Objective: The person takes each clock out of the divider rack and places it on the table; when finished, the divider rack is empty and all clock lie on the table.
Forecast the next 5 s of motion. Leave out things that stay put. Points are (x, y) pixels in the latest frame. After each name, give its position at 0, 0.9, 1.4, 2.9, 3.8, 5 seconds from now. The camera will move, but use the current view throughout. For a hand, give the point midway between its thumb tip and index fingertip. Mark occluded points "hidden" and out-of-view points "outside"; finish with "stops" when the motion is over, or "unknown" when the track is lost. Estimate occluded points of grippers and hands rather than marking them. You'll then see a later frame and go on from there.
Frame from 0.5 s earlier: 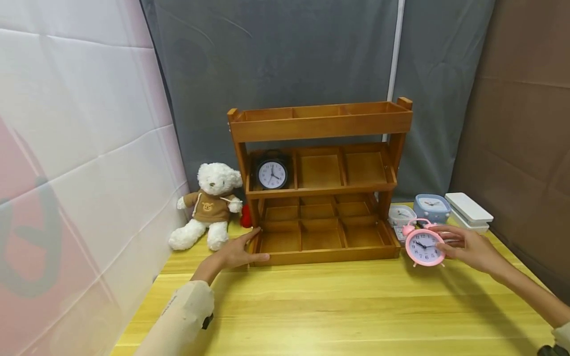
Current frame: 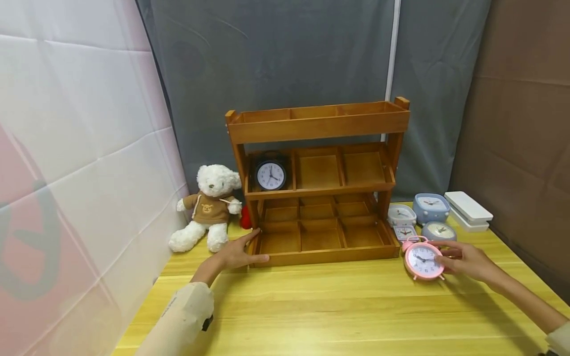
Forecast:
right hand: (419, 252) (415, 254) (414, 244) (325, 187) (263, 166) (259, 163)

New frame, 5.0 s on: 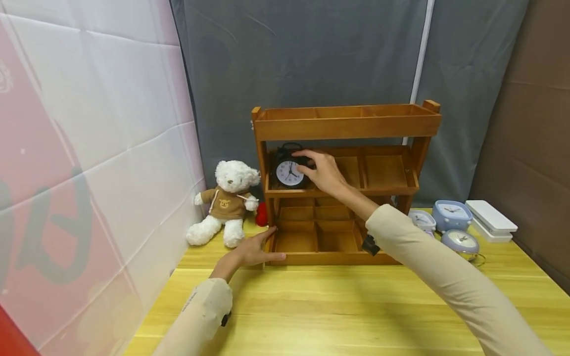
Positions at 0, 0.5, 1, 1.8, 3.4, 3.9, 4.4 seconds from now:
black twin-bell alarm clock: (290, 172) (302, 172) (327, 181) (386, 204) (498, 285) (489, 288) (485, 286)
right hand: (282, 161) (296, 161) (322, 168) (382, 189) (481, 270) (475, 274) (472, 272)

